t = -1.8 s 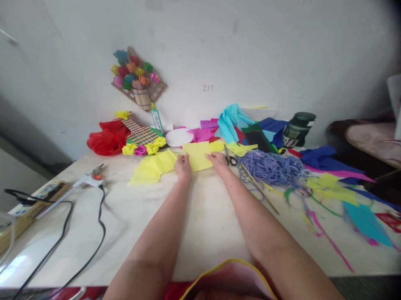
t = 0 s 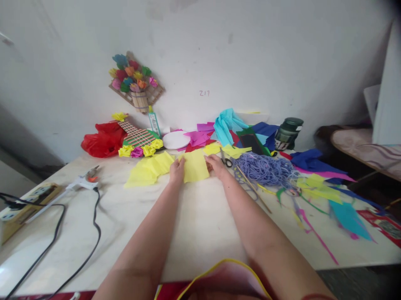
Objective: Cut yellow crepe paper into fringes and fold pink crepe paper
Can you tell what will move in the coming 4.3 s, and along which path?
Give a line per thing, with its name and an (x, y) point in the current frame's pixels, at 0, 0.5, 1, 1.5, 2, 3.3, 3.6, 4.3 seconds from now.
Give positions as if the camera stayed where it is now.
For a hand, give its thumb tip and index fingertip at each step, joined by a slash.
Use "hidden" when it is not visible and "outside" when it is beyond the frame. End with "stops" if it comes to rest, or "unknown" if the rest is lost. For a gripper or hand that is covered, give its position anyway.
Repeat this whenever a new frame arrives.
folded yellow crepe paper piece: (195, 165) (194, 165) (195, 165) (200, 163) (194, 161) (194, 158) (192, 160) (195, 152)
right hand: (205, 156)/(207, 160) (204, 162)/(208, 163) (204, 166)/(204, 165) (203, 165)/(201, 161) (197, 165)/(194, 160) (195, 164)/(194, 157) (201, 160)/(198, 157) (203, 153)/(202, 150)

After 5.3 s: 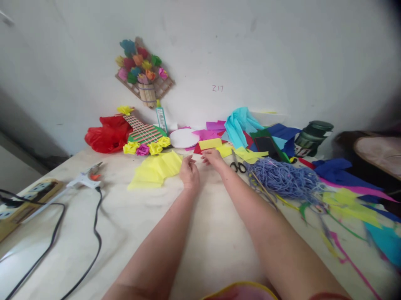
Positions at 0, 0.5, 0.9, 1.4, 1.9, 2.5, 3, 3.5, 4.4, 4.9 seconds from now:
stack of yellow crepe paper: (154, 170) (154, 170) (154, 170) (151, 172) (161, 167) (173, 172) (184, 163) (180, 163) (172, 162) (172, 162)
small yellow crepe paper sheet: hidden (171, 162) (172, 160) (194, 161) (198, 162) (202, 160) (214, 153) (224, 156) (206, 169) (204, 170)
left hand: (192, 163)/(192, 156) (195, 163)/(197, 156) (194, 162)/(197, 157) (176, 159)/(174, 154) (153, 164)/(142, 163) (166, 168)/(157, 163) (176, 157)/(167, 148) (173, 157)/(163, 146) (199, 161)/(201, 158) (198, 161)/(196, 163)

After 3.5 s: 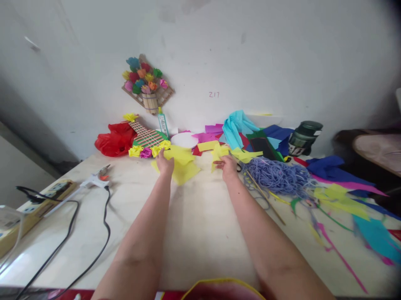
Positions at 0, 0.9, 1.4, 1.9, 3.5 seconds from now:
stack of yellow crepe paper: (180, 164) (171, 163) (171, 163) (178, 168) (176, 163)
small yellow crepe paper sheet: (219, 156) (202, 169) (201, 170) (179, 159) hidden
left hand: (173, 158)/(164, 149) (196, 161)/(198, 159) (195, 161)/(193, 164) (170, 159)/(166, 158) (172, 161)/(165, 150)
right hand: (221, 157)/(223, 157) (214, 165)/(215, 165) (212, 164)/(214, 165) (209, 163)/(209, 164) (188, 152)/(186, 153)

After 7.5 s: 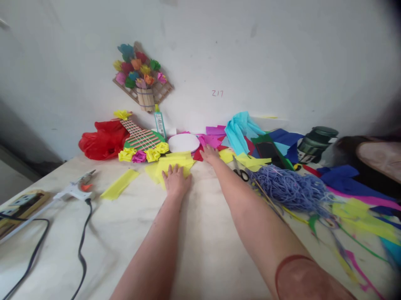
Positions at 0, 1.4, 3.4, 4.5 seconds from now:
pink crepe paper sheets: (211, 142) (209, 172) (212, 182) (216, 180)
left hand: (190, 175)/(184, 168) (205, 174)/(204, 170) (206, 174)/(200, 164) (210, 179)/(198, 156)
right hand: (200, 150)/(204, 145) (217, 164)/(216, 165) (211, 178)/(209, 165) (226, 165)/(223, 161)

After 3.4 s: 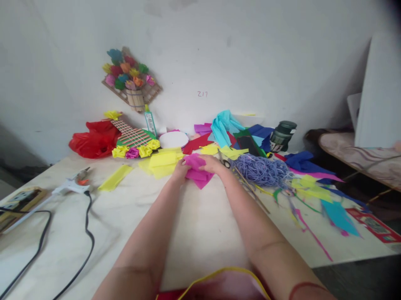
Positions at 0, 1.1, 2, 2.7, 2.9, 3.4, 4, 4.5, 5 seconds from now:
right hand: (198, 168)/(196, 158) (211, 156)/(208, 154) (209, 152)/(208, 154) (203, 155)/(203, 156) (204, 153)/(202, 157) (200, 163)/(202, 165) (199, 165)/(200, 167) (199, 165)/(199, 166) (200, 164)/(198, 162)

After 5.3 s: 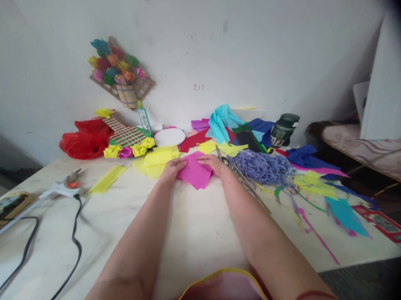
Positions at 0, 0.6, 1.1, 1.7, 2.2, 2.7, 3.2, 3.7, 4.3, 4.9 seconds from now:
left hand: (187, 164)/(188, 161) (187, 165)/(189, 160) (189, 164)/(188, 162) (190, 165)/(189, 162) (186, 165)/(189, 162) (190, 166)/(190, 161) (192, 164)/(191, 166) (192, 165)/(190, 168) stops

